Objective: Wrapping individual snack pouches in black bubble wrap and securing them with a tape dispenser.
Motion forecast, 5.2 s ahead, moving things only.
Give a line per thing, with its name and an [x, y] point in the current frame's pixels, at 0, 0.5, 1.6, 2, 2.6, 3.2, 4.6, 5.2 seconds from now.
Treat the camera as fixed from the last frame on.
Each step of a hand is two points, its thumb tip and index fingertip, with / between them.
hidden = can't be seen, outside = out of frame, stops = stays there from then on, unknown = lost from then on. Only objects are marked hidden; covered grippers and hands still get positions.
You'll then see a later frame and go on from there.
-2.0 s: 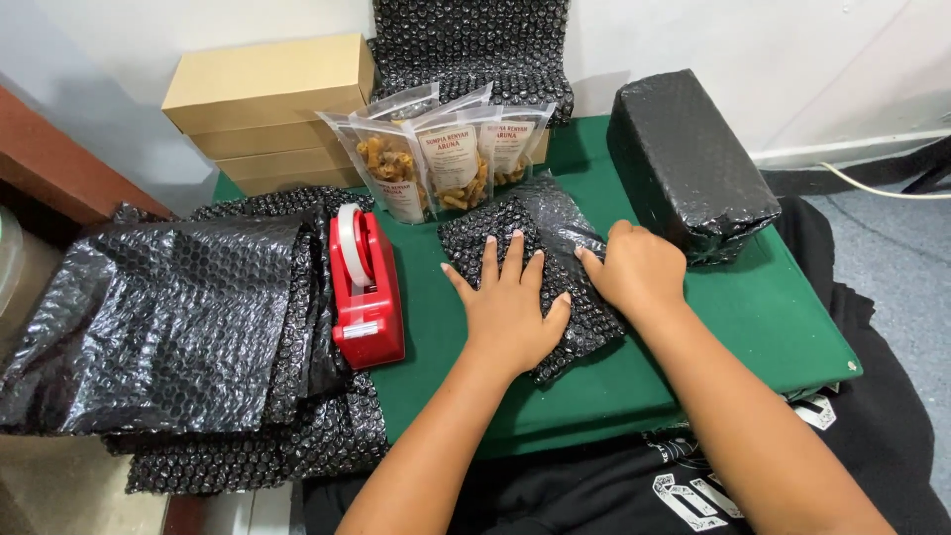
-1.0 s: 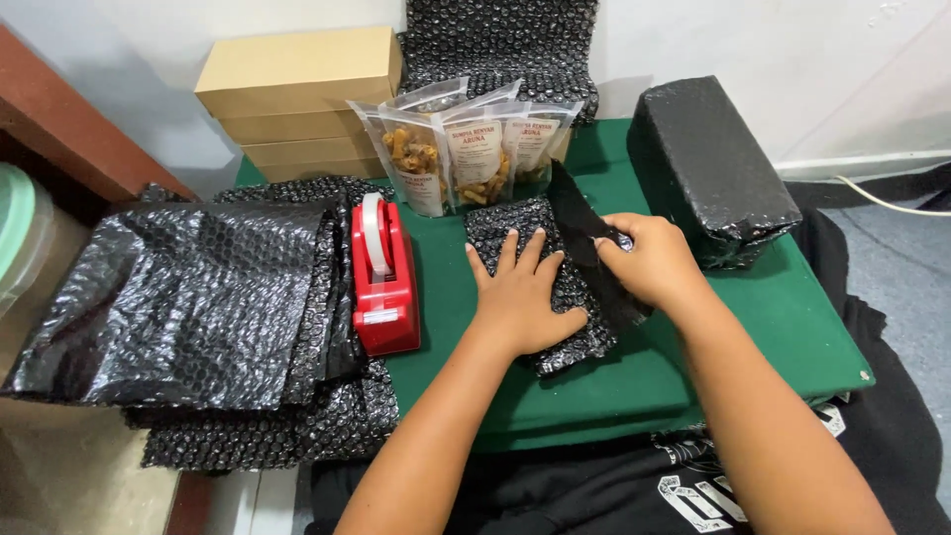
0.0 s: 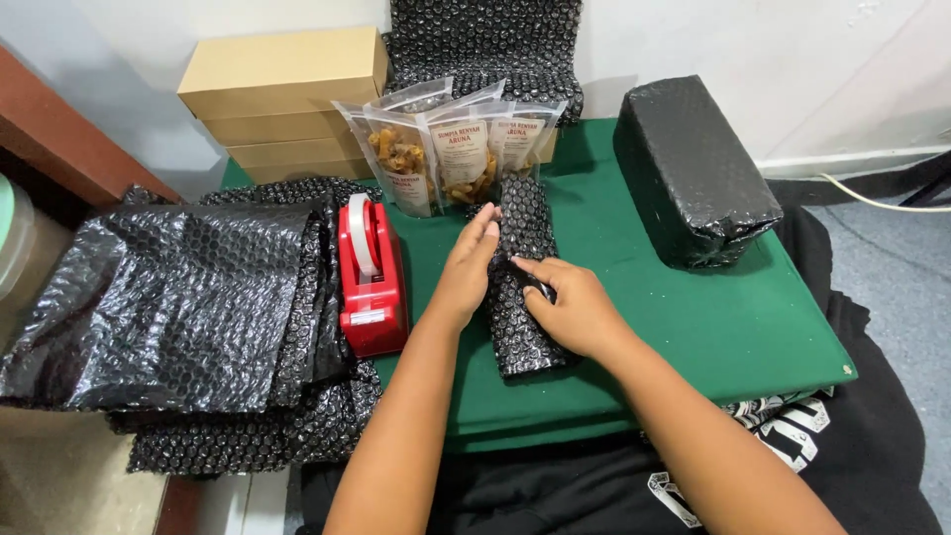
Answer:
red tape dispenser: [371, 279] [371, 279] [371, 279] [371, 279] [371, 279] [371, 279] [406, 242] [412, 244]
left hand: [492, 231]/[490, 209] [508, 253]/[485, 212] [511, 271]/[474, 263] [532, 259]/[495, 249] [518, 279]/[487, 259] [523, 273]/[489, 251] [473, 253]/[420, 203] [545, 316]/[540, 267]
right hand: [530, 289]/[513, 260] [505, 316]/[507, 289] [520, 291]/[523, 234] [532, 289]/[534, 247] [548, 265]/[535, 242] [514, 256]/[511, 239] [532, 292]/[531, 271] [538, 296]/[535, 279]

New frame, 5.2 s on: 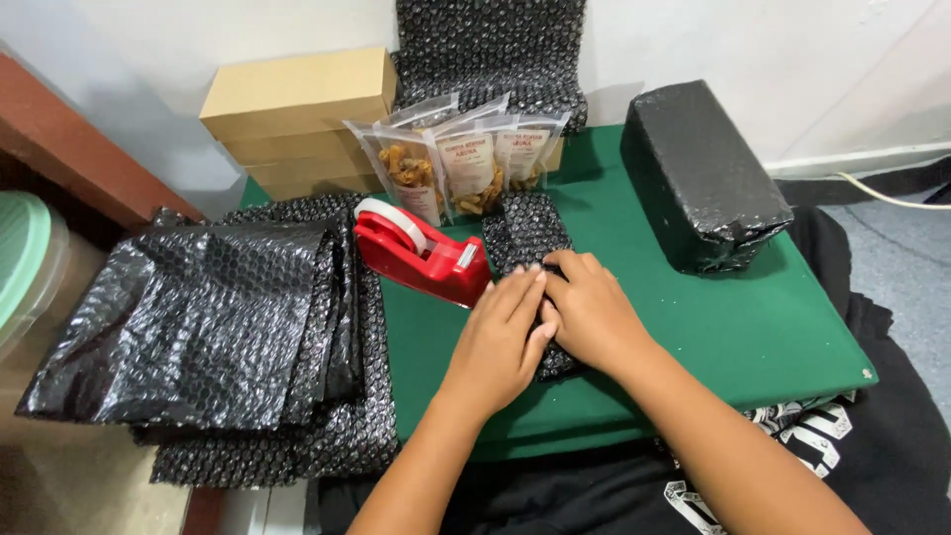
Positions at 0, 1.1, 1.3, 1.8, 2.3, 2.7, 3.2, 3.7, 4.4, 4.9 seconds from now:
black bubble-wrapped snack pouch: [535, 279] [573, 290] [574, 290] [572, 297] [579, 298] [576, 303] [576, 308] [532, 325] [537, 327] [555, 335]
red tape dispenser: [421, 256] [421, 256] [421, 256] [421, 256] [418, 261] [436, 240] stops
strip of clear tape: hidden hidden hidden hidden hidden hidden hidden hidden [530, 221] [563, 189]
left hand: [551, 326]/[545, 278] [554, 288]/[527, 269] [549, 287]/[528, 264] [561, 287]/[531, 271] [551, 292]/[531, 274] [551, 295]/[529, 275] [555, 300]/[531, 277] [511, 327]/[489, 302] [521, 325]/[501, 303] [533, 332]/[521, 312]
right hand: [545, 305]/[541, 289] [578, 307]/[567, 296] [588, 277]/[577, 265] [567, 273]/[564, 253] [459, 293]/[480, 248] [490, 254]/[489, 215] [477, 210]/[477, 224] [504, 212]/[505, 221] [540, 214]/[551, 220] [585, 191]/[588, 202]

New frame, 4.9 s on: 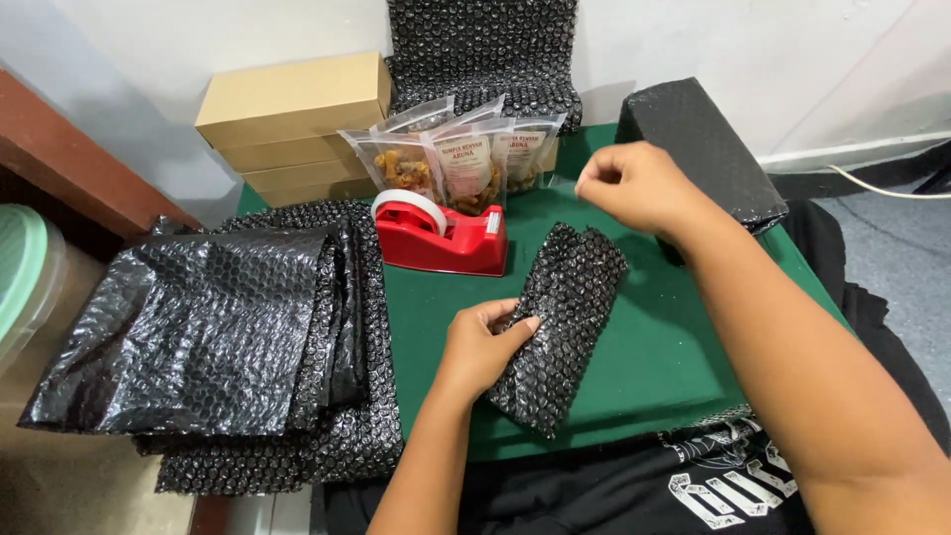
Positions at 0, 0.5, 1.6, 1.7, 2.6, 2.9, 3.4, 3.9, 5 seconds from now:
black bubble-wrapped snack pouch: [556, 327] [561, 316] [565, 315] [566, 314] [566, 312] [561, 299] [572, 293] [576, 290] [581, 308]
strip of clear tape: [560, 183] [546, 274] [543, 279] [546, 278] [556, 288] [554, 278] [565, 275] [573, 275] hidden
left hand: [534, 325]/[522, 306] [551, 311]/[540, 294] [548, 306]/[532, 289] [550, 306]/[536, 289] [550, 307]/[536, 288] [543, 298]/[530, 280] [548, 294]/[536, 276] [576, 217]/[557, 218] [565, 236]/[561, 223]
right hand: [583, 185]/[586, 195] [565, 274]/[565, 287] [558, 272]/[582, 295] [564, 275]/[586, 296] [574, 277]/[627, 288] [595, 254]/[618, 264] [603, 245]/[600, 234] [597, 214]/[594, 218] [598, 234]/[596, 209]

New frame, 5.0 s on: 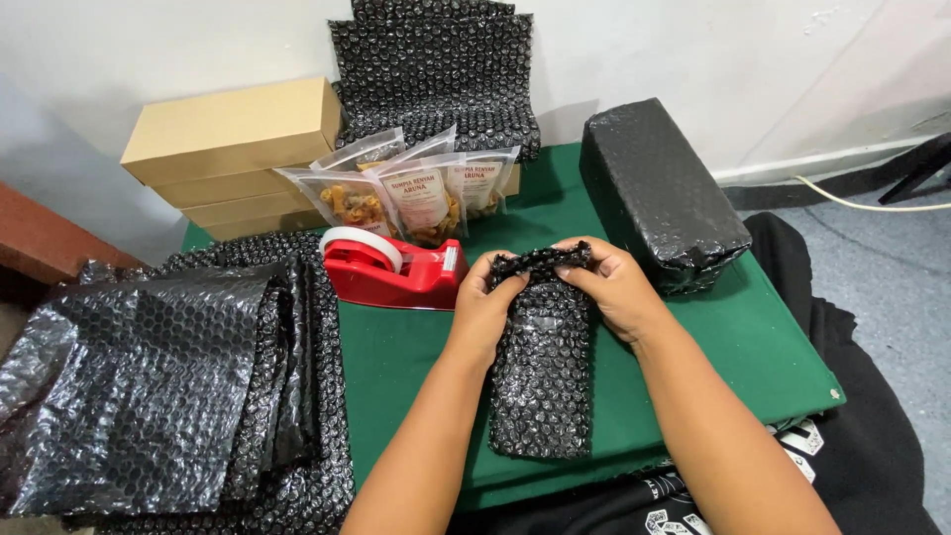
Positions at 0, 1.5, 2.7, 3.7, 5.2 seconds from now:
black bubble-wrapped snack pouch: [541, 352] [542, 358] [544, 363] [546, 374] [524, 378]
left hand: [523, 275]/[519, 261] [527, 287]/[516, 260] [528, 289]/[511, 274] [499, 302]/[482, 300] [467, 311]/[451, 307]
right hand: [557, 273]/[554, 247] [559, 274]/[554, 260] [551, 278]/[547, 255] [430, 252]/[429, 264] [493, 295]/[496, 304]

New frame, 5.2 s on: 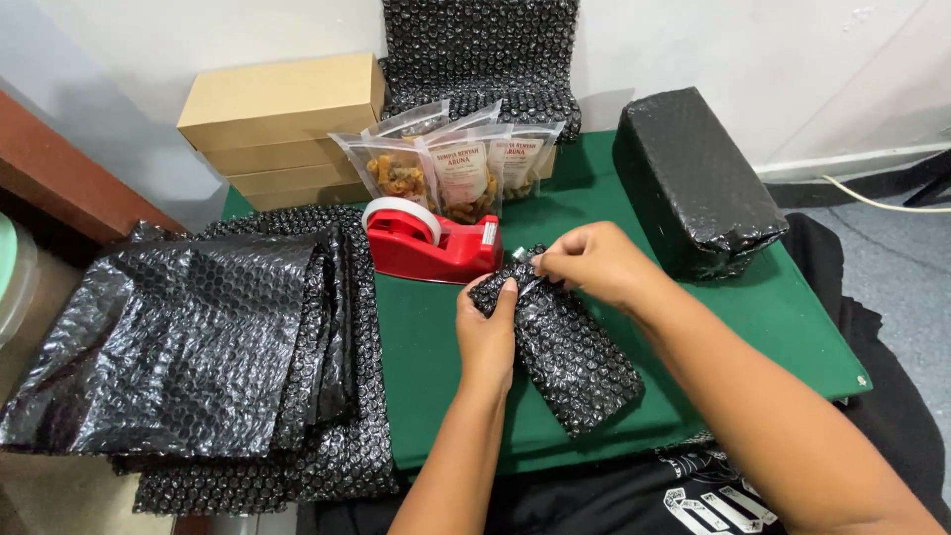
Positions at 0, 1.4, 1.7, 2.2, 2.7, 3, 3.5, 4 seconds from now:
black bubble-wrapped snack pouch: [565, 346] [573, 347] [573, 347] [574, 349] [574, 345] [571, 343] [584, 329] [565, 290]
strip of clear tape: [522, 256] [529, 280] [533, 289] [532, 293] [534, 299] hidden hidden hidden
left hand: [513, 280]/[494, 277] [522, 267]/[505, 277] [522, 272]/[501, 277] [520, 276]/[499, 280] [522, 273]/[501, 278] [523, 272]/[503, 275] [521, 275]/[506, 277] [549, 314]/[521, 278]
right hand: [540, 264]/[541, 273] [533, 290]/[540, 299] [542, 293]/[545, 305] [541, 299]/[551, 318] [549, 303]/[594, 292] [555, 287]/[571, 257] [577, 271]/[590, 238] [600, 248]/[625, 227]

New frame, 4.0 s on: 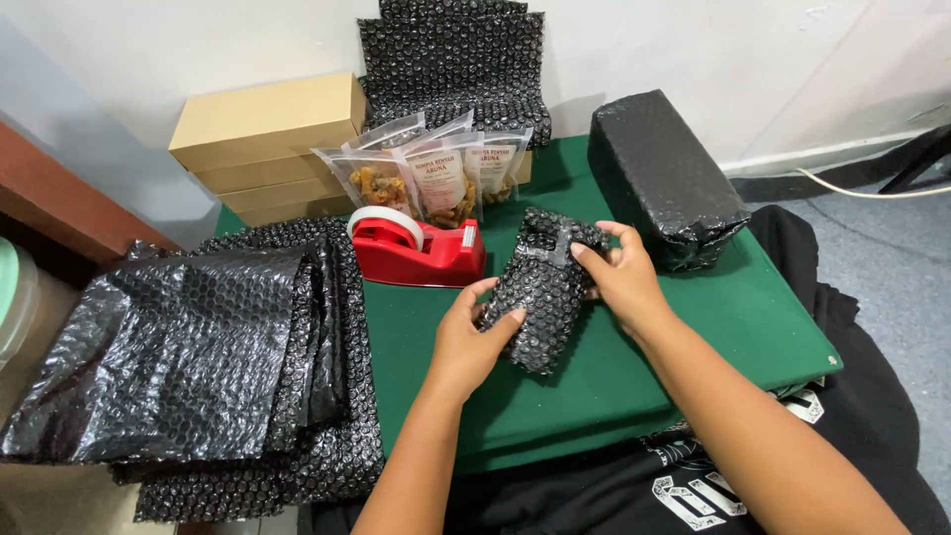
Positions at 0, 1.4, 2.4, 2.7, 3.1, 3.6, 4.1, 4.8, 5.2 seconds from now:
black bubble-wrapped snack pouch: [544, 290] [531, 309] [531, 309] [531, 309] [531, 309] [531, 309] [531, 309] [539, 305] [545, 304]
strip of clear tape: hidden hidden [503, 224] [525, 204] [555, 233] [561, 229] [553, 250] [559, 254] [561, 257]
left hand: [522, 311]/[496, 279] [429, 262]/[342, 208] [431, 261]/[364, 200] [449, 232]/[403, 187] [544, 232]/[541, 222] [533, 218]/[532, 198] [515, 232]/[526, 218] [506, 248]/[522, 251] [511, 246]/[524, 233]
right hand: [571, 247]/[595, 227] [444, 228]/[443, 239] [521, 221]/[535, 225] [562, 206]/[560, 221] [584, 227]/[584, 242] [594, 238]/[591, 254] [579, 256]/[581, 269] [577, 251]/[589, 263] [582, 262]/[612, 274]

